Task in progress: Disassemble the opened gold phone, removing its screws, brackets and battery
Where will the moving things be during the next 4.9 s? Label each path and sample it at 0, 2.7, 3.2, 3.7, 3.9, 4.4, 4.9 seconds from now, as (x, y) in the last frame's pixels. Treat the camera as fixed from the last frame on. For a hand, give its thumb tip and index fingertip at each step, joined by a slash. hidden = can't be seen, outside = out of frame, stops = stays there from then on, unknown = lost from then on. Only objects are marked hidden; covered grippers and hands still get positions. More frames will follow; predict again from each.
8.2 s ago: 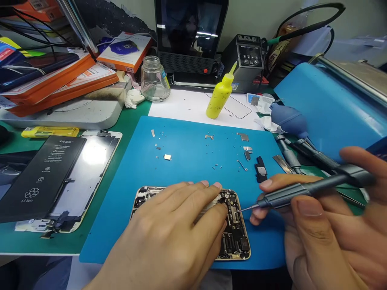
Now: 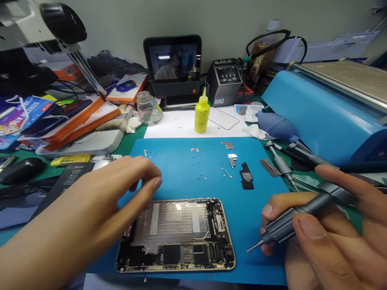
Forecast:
gray precision screwdriver: (301, 216) (297, 226) (267, 253) (242, 276) (235, 271) (242, 275) (229, 258)
right hand: (293, 203)/(317, 168) (285, 205)/(277, 179) unknown

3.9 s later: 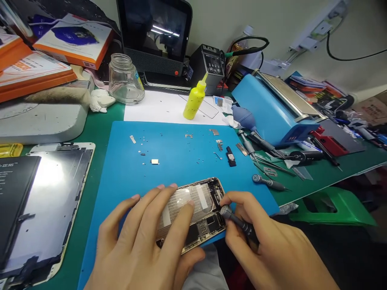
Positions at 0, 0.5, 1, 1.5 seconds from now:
gray precision screwdriver: (240, 224) (246, 224) (233, 217) (240, 216)
left hand: (189, 229)/(190, 207) (185, 228)/(182, 215) (184, 229)/(186, 219) (185, 231)/(184, 231)

